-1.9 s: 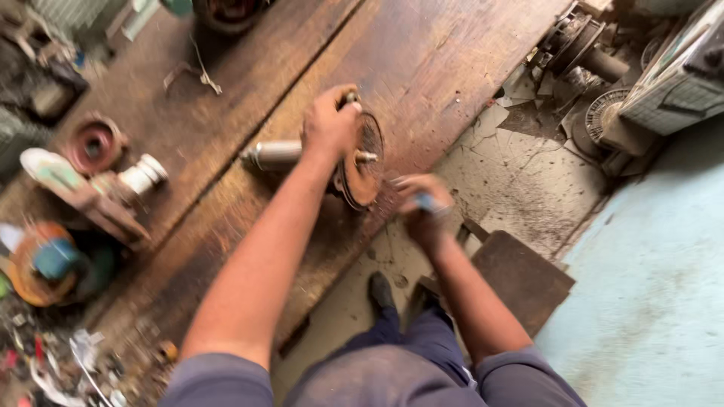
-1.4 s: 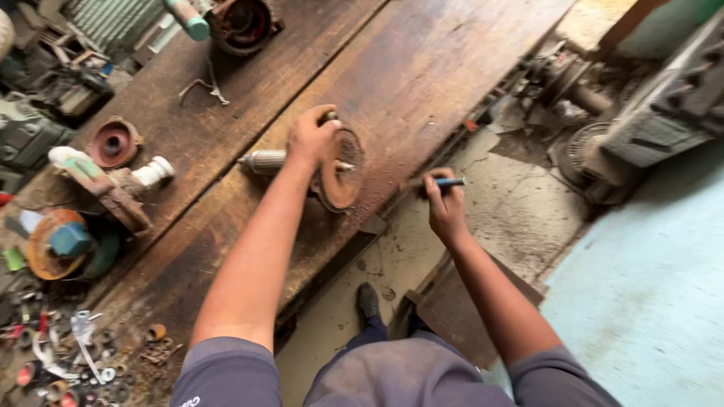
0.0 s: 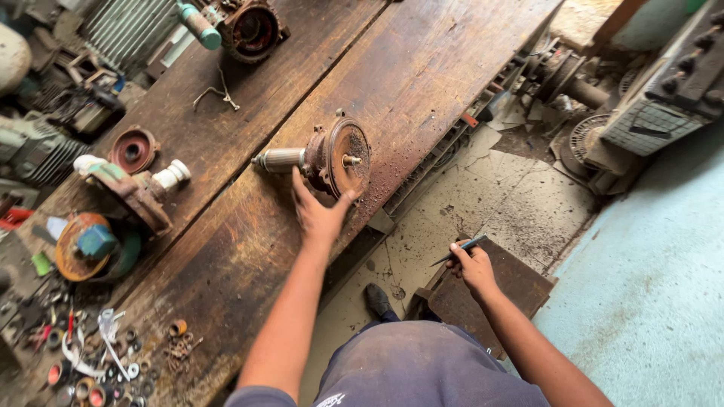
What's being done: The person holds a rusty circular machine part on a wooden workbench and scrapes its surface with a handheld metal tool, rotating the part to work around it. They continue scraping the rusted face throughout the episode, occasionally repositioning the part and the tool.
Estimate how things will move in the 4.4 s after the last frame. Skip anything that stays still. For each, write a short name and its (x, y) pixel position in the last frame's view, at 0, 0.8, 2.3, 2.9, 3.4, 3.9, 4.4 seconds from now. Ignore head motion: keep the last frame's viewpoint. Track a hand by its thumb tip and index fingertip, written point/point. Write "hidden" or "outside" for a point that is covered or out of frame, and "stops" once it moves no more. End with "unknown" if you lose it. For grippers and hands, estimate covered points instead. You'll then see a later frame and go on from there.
rusty circular pump plate with rotor shaft: (330, 159) (342, 169) (336, 190) (326, 197) stops
blue-handled metal chisel: (458, 251) (480, 282) (397, 221) (385, 206) (353, 198) (379, 204) (364, 206)
left hand: (356, 193)/(297, 167) (361, 194)/(322, 174) (335, 165)/(331, 145) (322, 163)/(324, 153) (316, 166)/(321, 154) (320, 169)/(321, 157) (320, 170)/(324, 161)
right hand: (452, 241)/(451, 245) (474, 281)/(473, 280) (395, 220)/(391, 218) (381, 205)/(380, 207) (345, 196)/(348, 192) (357, 207)/(360, 201) (352, 204)/(356, 199)

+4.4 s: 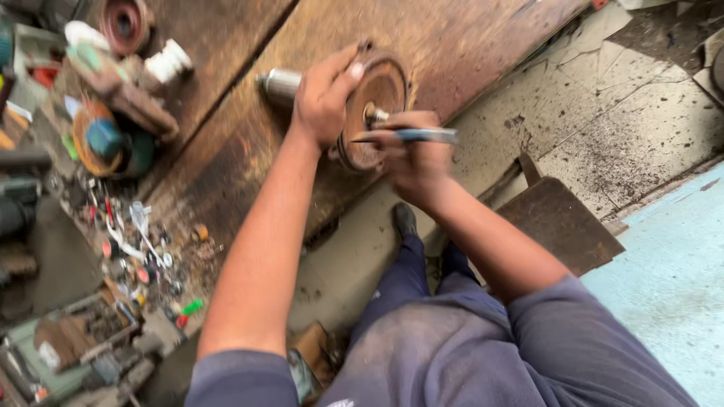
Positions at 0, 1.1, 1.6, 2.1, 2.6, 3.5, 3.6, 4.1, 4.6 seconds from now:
rusty circular pump plate with rotor shaft: (354, 109) (359, 107) (365, 102) (366, 100) (364, 98) (369, 93) (372, 92) (371, 86) (376, 81)
blue-handled metal chisel: (403, 136) (394, 150) (429, 146) (397, 146) (396, 137) (421, 141) (395, 146) (411, 138) (503, 155)
left hand: (353, 71)/(361, 53) (361, 63)/(367, 43) (375, 63)/(371, 37) (373, 56)/(370, 36) (378, 61)/(382, 34) (378, 45)/(382, 27) (381, 43)/(392, 44) (386, 43)/(382, 22) (385, 26)/(387, 10)
right hand: (388, 132)/(393, 124) (383, 145)/(386, 141) (397, 146)/(393, 138) (393, 132)/(389, 132) (381, 141)/(383, 133) (392, 139)/(392, 130) (381, 148)/(383, 141) (384, 136)/(384, 127) (499, 150)/(491, 149)

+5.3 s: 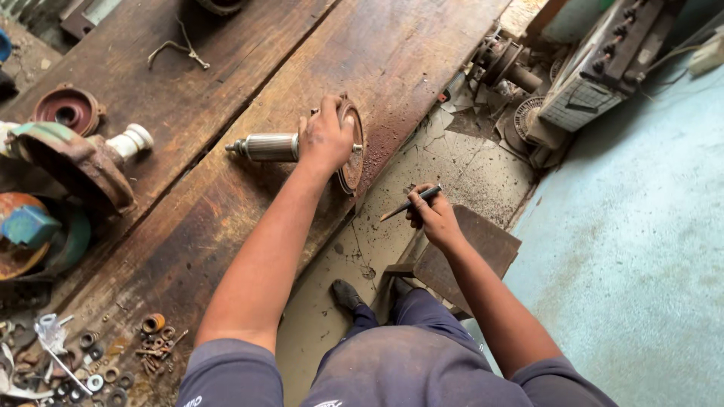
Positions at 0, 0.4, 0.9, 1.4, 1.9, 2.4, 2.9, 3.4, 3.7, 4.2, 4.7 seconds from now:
rusty circular pump plate with rotor shaft: (337, 147) (331, 152) (317, 160) (320, 162) (322, 160) (323, 160) (320, 160) (320, 161) (319, 163) (317, 159) (326, 155)
blue-handled metal chisel: (411, 203) (385, 180) (380, 179) (372, 199) (376, 191) (397, 191) (367, 186) (385, 180) (359, 191) (368, 180) (382, 175)
left hand: (349, 114)/(337, 99) (337, 115)/(324, 90) (316, 129)/(308, 118) (320, 129)/(310, 118) (330, 126)/(321, 117) (327, 124)/(318, 118) (323, 126)/(318, 123) (326, 132)/(313, 116) (322, 124)/(314, 116) (322, 121)/(315, 118) (330, 115)/(324, 115)
right hand: (416, 194)/(415, 195) (385, 176)/(382, 180) (372, 181)/(374, 173) (362, 194)/(367, 187) (364, 194)/(370, 184) (368, 192)/(370, 186) (347, 185)/(346, 182) (357, 187)/(350, 185) (352, 185)/(344, 182) (352, 185)/(347, 181) (365, 177)/(362, 169)

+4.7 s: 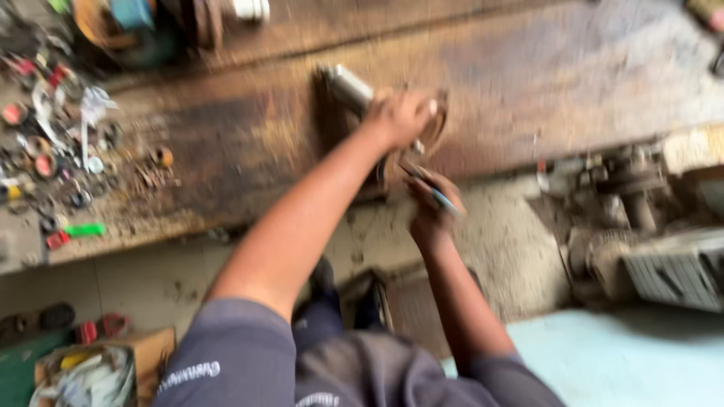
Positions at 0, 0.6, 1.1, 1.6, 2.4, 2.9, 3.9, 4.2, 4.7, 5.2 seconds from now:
rusty circular pump plate with rotor shaft: (402, 137) (406, 133) (395, 133) (388, 137) stops
blue-handled metal chisel: (431, 190) (479, 175) (456, 152) (428, 161) (435, 161) (411, 158) (418, 151) (425, 147) (411, 167) (421, 159)
left hand: (433, 106)/(429, 103) (434, 104)/(435, 106) (426, 108)/(422, 96) (415, 111)/(409, 98) stops
right hand: (415, 179)/(418, 171) (461, 163)/(448, 162) (479, 146)/(464, 146) (441, 156)/(434, 153) (429, 156)/(424, 157) (422, 154)/(416, 149) (429, 143)/(422, 142) (423, 144)/(418, 143) (424, 161)/(419, 158) (413, 156)/(412, 160)

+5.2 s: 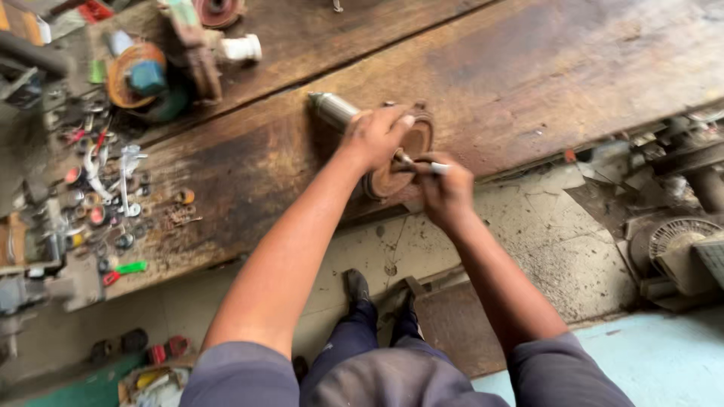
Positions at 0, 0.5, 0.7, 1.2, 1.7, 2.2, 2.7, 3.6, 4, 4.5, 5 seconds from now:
blue-handled metal chisel: (420, 167) (424, 171) (426, 163) (418, 161) (432, 160) (414, 169) (430, 159) (438, 160) (432, 171) (435, 163) (409, 169)
right hand: (411, 165)/(412, 169) (422, 163)/(419, 162) (419, 160)/(417, 161) (414, 162)/(413, 160) (417, 159)/(416, 164) (426, 169)/(414, 160) (417, 156)/(413, 155) (423, 163)/(413, 163) (416, 171)/(409, 165) (423, 165)/(415, 163) (419, 165)/(411, 160)

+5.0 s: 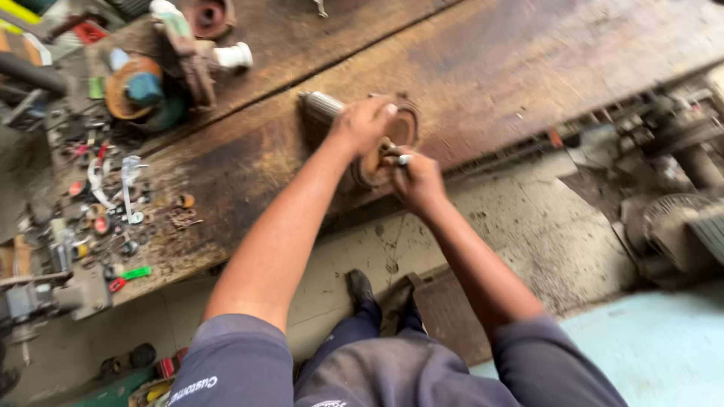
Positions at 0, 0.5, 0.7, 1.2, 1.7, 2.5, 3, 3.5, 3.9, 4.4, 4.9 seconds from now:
rusty circular pump plate with rotor shaft: (374, 138) (380, 139) (384, 137) (387, 137) (405, 142) (366, 142) (366, 144) (359, 146) (357, 151) (357, 156) (356, 159)
blue-handled metal chisel: (397, 159) (409, 163) (414, 166) (492, 249) (446, 270) (437, 252) (418, 226) (398, 188) (396, 172) (386, 164) (381, 177)
left hand: (392, 107)/(391, 99) (405, 107)/(398, 93) (407, 108)/(402, 94) (398, 146)/(380, 104) (416, 202)/(383, 153) (366, 160)/(356, 126) (375, 113)/(387, 101) (366, 126)/(383, 106) (358, 126)/(368, 113) (357, 131)/(368, 118) (351, 132)/(363, 120)
right hand: (405, 155)/(398, 151) (390, 157)/(391, 152) (395, 165)/(397, 162) (488, 237)/(480, 239) (447, 269)/(444, 265) (437, 252)/(434, 245) (420, 227)/(418, 220) (395, 188)/(393, 183) (392, 166)/(389, 171) (390, 157)/(386, 161) (387, 170)/(384, 169)

